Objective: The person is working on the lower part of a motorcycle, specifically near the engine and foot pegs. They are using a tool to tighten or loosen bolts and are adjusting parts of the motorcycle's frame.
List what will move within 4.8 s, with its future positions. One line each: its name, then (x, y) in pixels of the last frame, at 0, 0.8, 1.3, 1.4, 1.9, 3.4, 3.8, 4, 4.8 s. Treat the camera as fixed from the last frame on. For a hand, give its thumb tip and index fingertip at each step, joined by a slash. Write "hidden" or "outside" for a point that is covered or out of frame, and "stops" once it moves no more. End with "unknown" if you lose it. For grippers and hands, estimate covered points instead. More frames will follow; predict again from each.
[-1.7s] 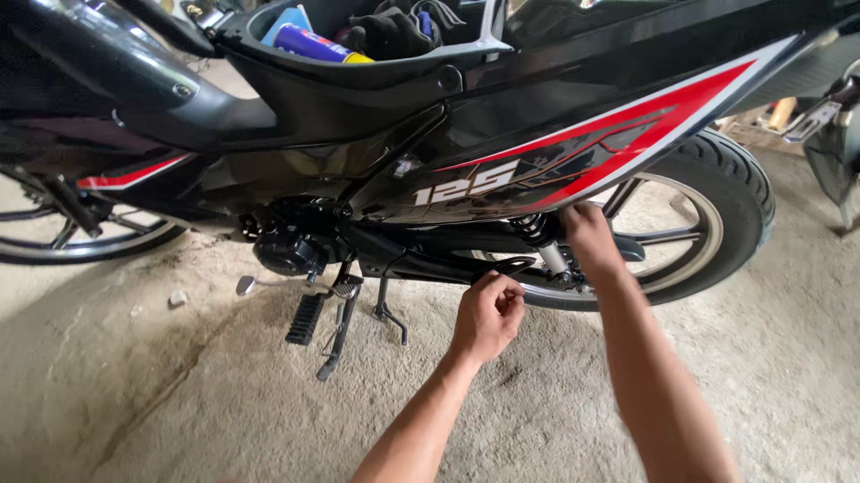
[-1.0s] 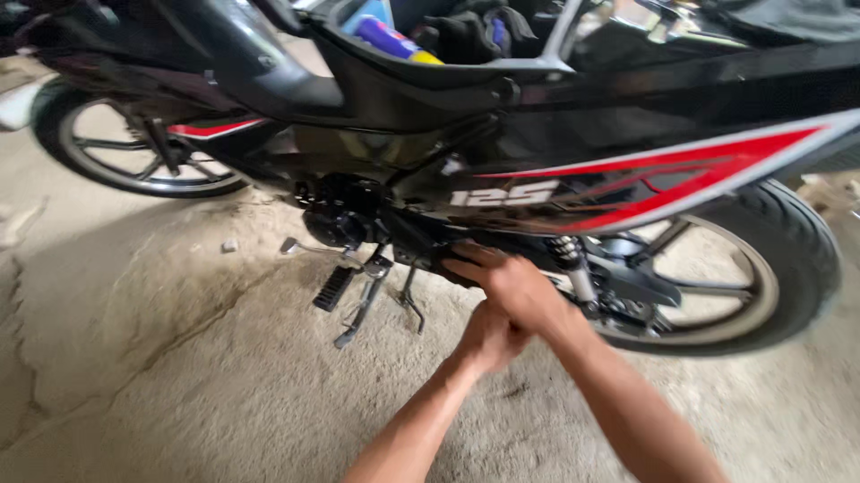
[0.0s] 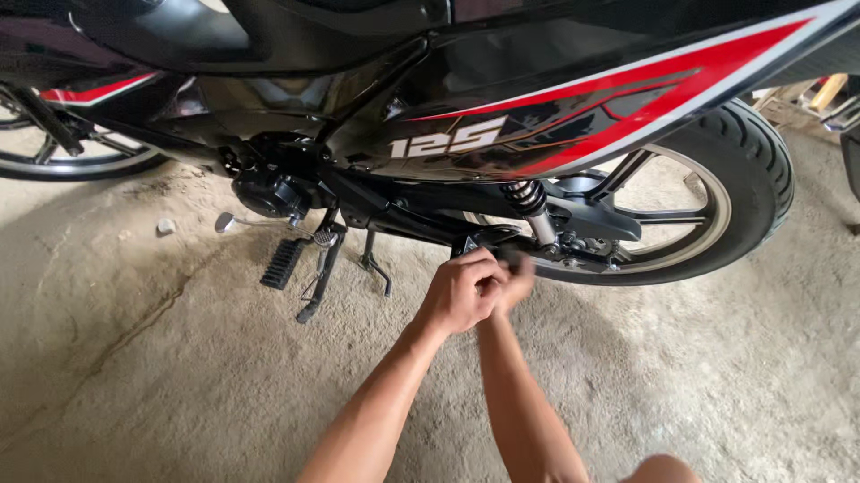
dark dirty sponge: (511, 256) (587, 261) (583, 215) (634, 209) hidden outside (610, 168) (513, 205) (550, 188)
left hand: (493, 283)/(497, 283) (493, 273)/(495, 277) (495, 280)/(495, 284) (493, 281)/(494, 286) (492, 281)/(491, 284) (547, 304)/(551, 229) (541, 303)/(536, 259) (525, 301)/(513, 280) (521, 293)/(516, 288)
right hand: (521, 264)/(521, 259) (594, 254)/(597, 246) (596, 224)/(593, 202) (621, 222)/(624, 210) (528, 178)/(508, 162) outside (588, 182)/(611, 154) (544, 229)/(545, 189) (565, 234)/(550, 208)

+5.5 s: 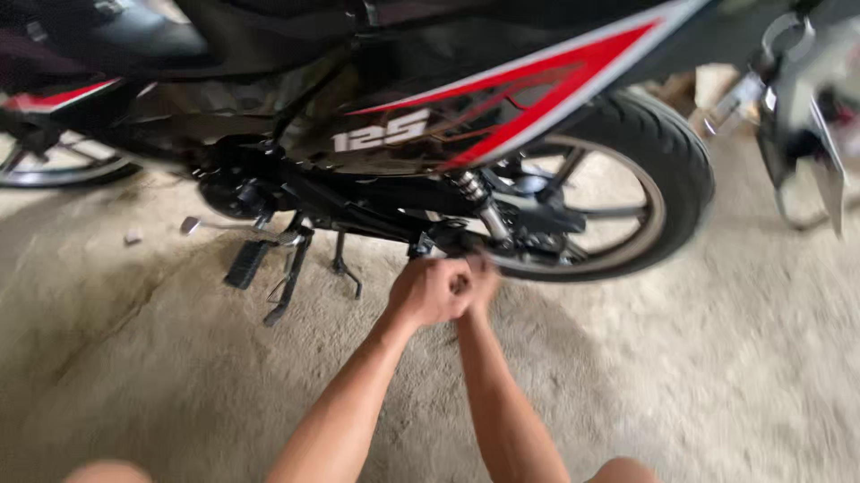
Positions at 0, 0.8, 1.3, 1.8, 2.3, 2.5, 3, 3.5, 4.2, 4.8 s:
dark dirty sponge: (470, 246) (436, 224) (450, 247) (438, 227) (363, 234) (388, 232) (419, 323) (459, 275) (378, 251) (378, 239)
black folding passenger foot peg: hidden (415, 281) (390, 275) (365, 268) (340, 262) (340, 262) (393, 282) (447, 243) stops
left hand: (479, 279)/(475, 280) (398, 236)/(394, 259) (370, 232)/(380, 214) (375, 221)/(388, 217) (381, 215)/(394, 212) (384, 215)/(397, 212) (404, 303)/(428, 293) (363, 222)/(381, 206) (299, 265)/(318, 259) (292, 259)/(305, 258)
right hand: (488, 257)/(481, 247) (436, 238)/(433, 220) (432, 262)/(453, 251) (407, 261)/(417, 238) (348, 264)/(359, 240) (366, 253)/(374, 237) (408, 313)/(428, 312) (430, 286)/(458, 280) (372, 260)/(397, 257) (366, 240)/(379, 239)

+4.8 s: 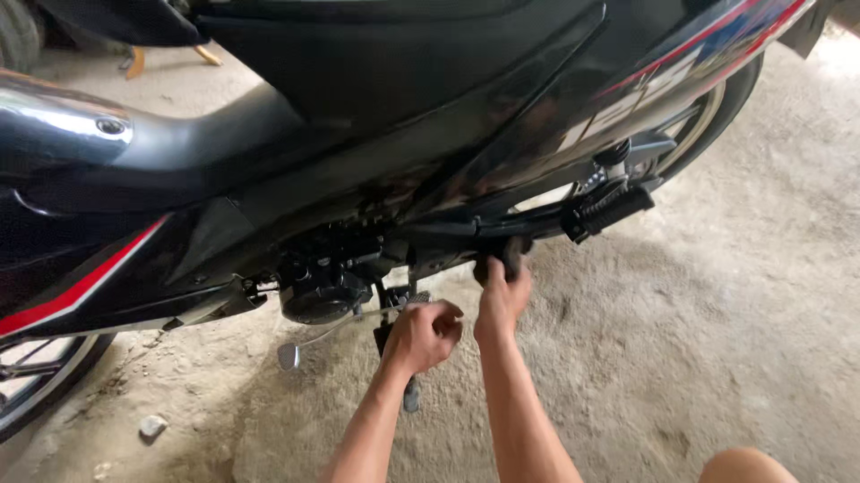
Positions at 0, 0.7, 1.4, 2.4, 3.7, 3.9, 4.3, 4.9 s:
dark dirty sponge: (501, 258) (532, 252) (484, 259) (570, 205) (584, 169) (472, 219) (547, 261) (437, 285)
left hand: (454, 327)/(458, 319) (460, 325)/(460, 318) (452, 326)/(455, 323) (455, 328)/(458, 325) (457, 325)/(446, 332) (455, 328)/(447, 335) (458, 325)/(450, 327) (465, 324)/(456, 324)
right hand: (493, 265)/(498, 258) (527, 260)/(546, 248) (473, 274)/(487, 260) (549, 241)/(555, 202) (572, 189)/(562, 159) (504, 230)/(484, 214) (540, 286)/(548, 257) (444, 281)/(431, 282)

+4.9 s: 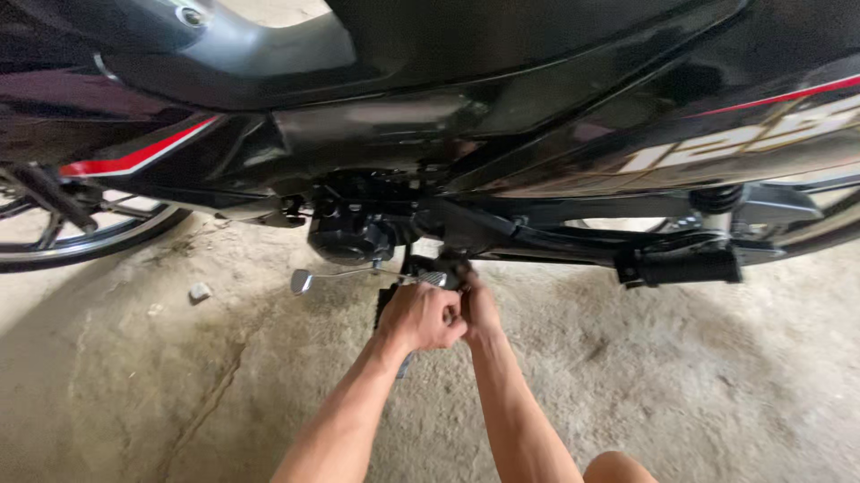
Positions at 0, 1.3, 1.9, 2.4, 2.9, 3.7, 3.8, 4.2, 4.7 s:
dark dirty sponge: (457, 272) (511, 265) (516, 292) (533, 270) (532, 281) (490, 284) (506, 280) (453, 285) (445, 271)
left hand: (458, 320)/(451, 316) (447, 316)/(444, 314) (459, 316)/(458, 315) (442, 345)/(453, 343) (428, 389)/(438, 369) (442, 298)/(443, 287) (447, 291)/(447, 284) (401, 311)/(396, 319) (415, 367)/(406, 362)
right hand: (465, 271)/(451, 267) (497, 267)/(513, 255) (536, 304)/(531, 288) (510, 268)/(542, 267) (514, 271)/(538, 268) (472, 279)/(471, 274) (485, 278)/(481, 273) (449, 290)/(460, 284) (448, 290)/(457, 272)

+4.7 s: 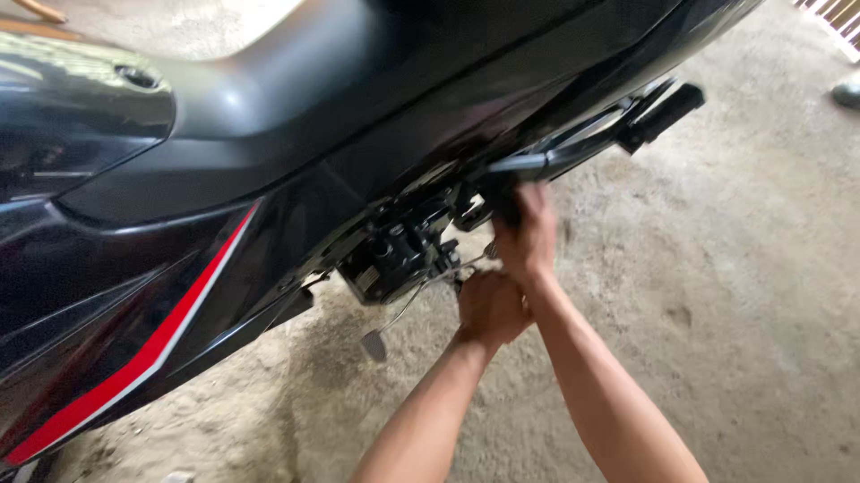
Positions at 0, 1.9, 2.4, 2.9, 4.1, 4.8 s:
dark dirty sponge: (504, 201) hidden hidden (555, 148) (514, 164) (556, 145)
left hand: (535, 294)/(518, 300) (479, 370)/(468, 372) (513, 275)/(504, 278) (533, 248)/(525, 254) (526, 237)/(528, 243) (534, 237)/(531, 249)

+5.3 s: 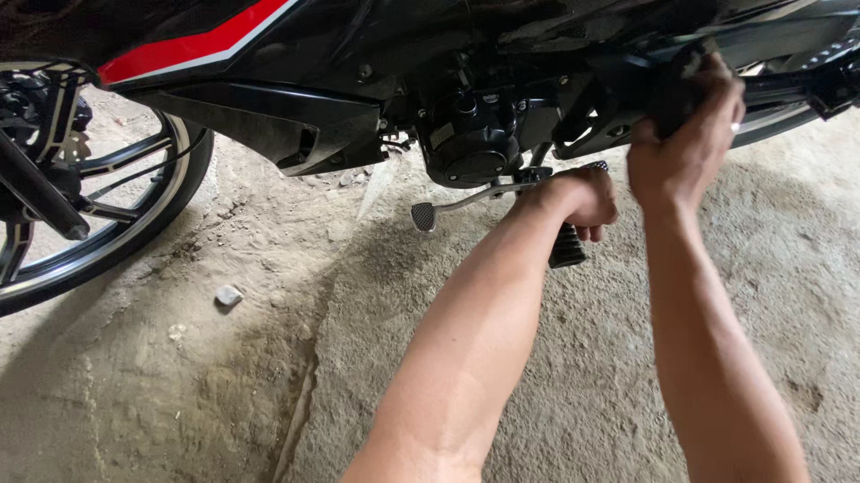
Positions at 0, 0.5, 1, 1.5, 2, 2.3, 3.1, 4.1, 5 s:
dark dirty sponge: (680, 91) (581, 159) (614, 140) (688, 114) (700, 92) (635, 109) (674, 108) (712, 119) (638, 149)
left hand: (610, 216)/(603, 218) (612, 214)/(607, 226) (609, 214)/(603, 226) (605, 215)/(600, 230) (596, 211)/(598, 219) (601, 217)/(598, 222) (611, 247)/(621, 239) (579, 226)/(565, 226) (578, 219)/(569, 226)
right hand: (660, 134)/(699, 76) (577, 190)/(602, 141) (609, 163)/(634, 122) (668, 140)/(701, 111) (680, 126)/(718, 82) (641, 137)/(665, 87) (673, 138)/(706, 83) (696, 151)/(740, 84) (621, 171)/(635, 146)

